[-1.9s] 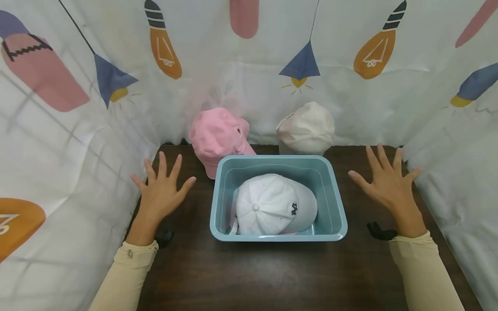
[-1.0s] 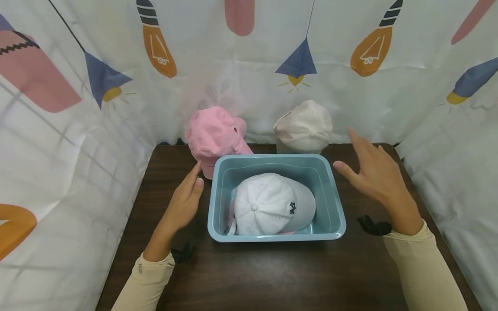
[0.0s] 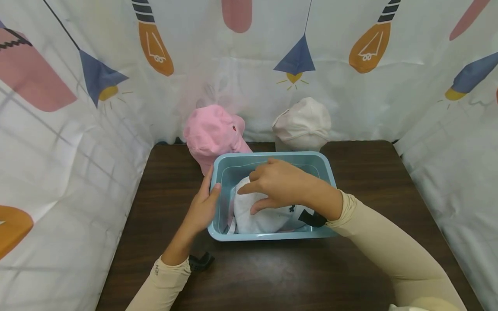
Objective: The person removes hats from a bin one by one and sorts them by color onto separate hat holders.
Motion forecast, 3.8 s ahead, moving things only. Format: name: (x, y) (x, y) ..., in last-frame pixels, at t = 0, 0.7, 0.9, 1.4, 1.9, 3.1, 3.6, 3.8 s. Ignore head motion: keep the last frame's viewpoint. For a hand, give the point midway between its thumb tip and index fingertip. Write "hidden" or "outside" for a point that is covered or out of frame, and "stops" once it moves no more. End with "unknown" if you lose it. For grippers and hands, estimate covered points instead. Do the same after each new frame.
white baseball cap with black logos: (268, 207) (268, 204) (268, 204) (268, 204) (267, 202) (284, 175) (309, 140) hidden
right hand: (239, 206) (246, 210) (247, 207) (249, 206) (249, 203) (309, 151) (346, 100) unknown

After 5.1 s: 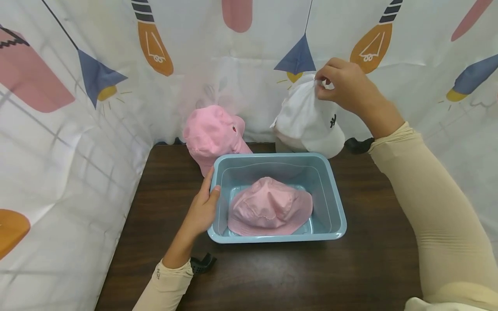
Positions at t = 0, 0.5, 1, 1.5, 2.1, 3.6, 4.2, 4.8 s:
white baseball cap with black logos: (310, 117) (306, 125) (304, 126) (306, 127) (307, 127) (307, 127) (304, 123) (304, 123)
left hand: (207, 176) (207, 176) (206, 172) (243, 126) (278, 102) (268, 95) (212, 138) (212, 170)
right hand: (314, 79) (313, 102) (316, 114) (353, 121) (333, 156) (341, 139) (311, 122) (259, 172)

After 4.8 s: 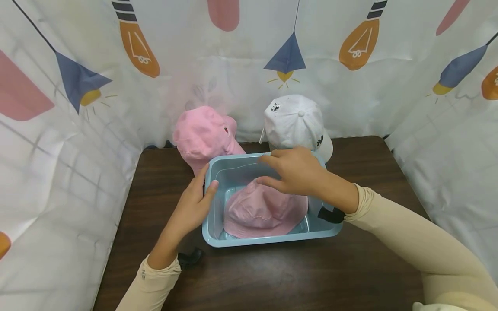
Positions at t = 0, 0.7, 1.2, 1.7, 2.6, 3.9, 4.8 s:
pink bucket hat: (265, 209) (263, 209) (263, 210) (263, 204) (250, 163) (197, 111) (190, 120)
right hand: (252, 173) (257, 193) (260, 192) (268, 180) (260, 122) (192, 69) (188, 77)

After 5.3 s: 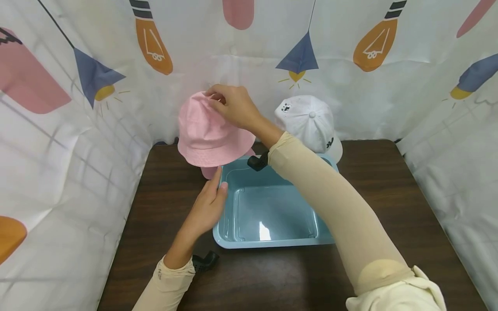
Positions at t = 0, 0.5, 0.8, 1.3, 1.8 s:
left hand: (214, 174) (165, 150) (172, 149) (176, 154) (175, 148)
right hand: (197, 96) (235, 96) (244, 132) (240, 140) (242, 137)

